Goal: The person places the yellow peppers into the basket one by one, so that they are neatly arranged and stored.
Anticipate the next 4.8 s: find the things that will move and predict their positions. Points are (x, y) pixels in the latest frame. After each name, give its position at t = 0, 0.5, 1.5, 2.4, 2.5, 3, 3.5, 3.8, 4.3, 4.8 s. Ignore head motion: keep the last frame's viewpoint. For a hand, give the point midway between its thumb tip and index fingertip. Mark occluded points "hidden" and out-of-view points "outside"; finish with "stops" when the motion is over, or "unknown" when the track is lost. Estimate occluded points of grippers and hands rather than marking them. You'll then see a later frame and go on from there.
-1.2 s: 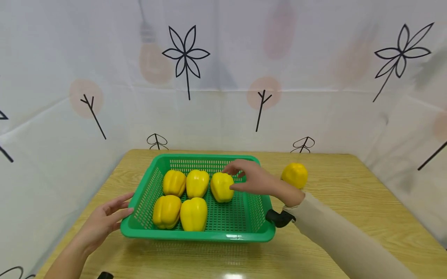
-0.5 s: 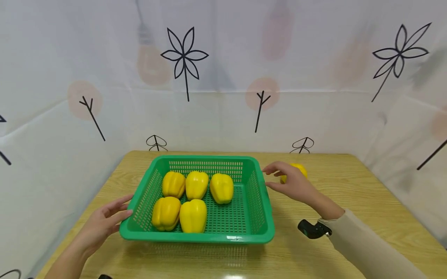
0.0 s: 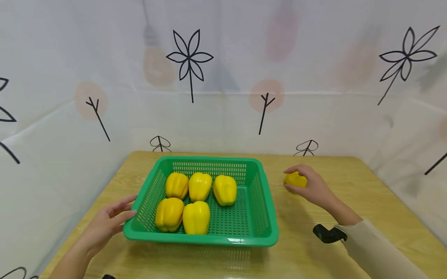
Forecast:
yellow bell pepper: (297, 179) (297, 179) (299, 189) (299, 195) (300, 193) (298, 182) (283, 178) (273, 178) (251, 181) (231, 192)
right hand: (292, 180) (303, 176) (308, 193) (307, 199) (308, 197) (307, 185) (293, 181) (283, 181) (260, 184) (238, 193)

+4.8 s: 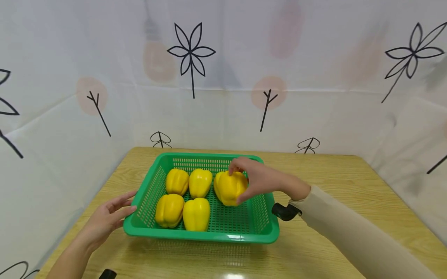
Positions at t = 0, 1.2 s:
yellow bell pepper: (232, 188) (226, 215)
right hand: (239, 190) (230, 203)

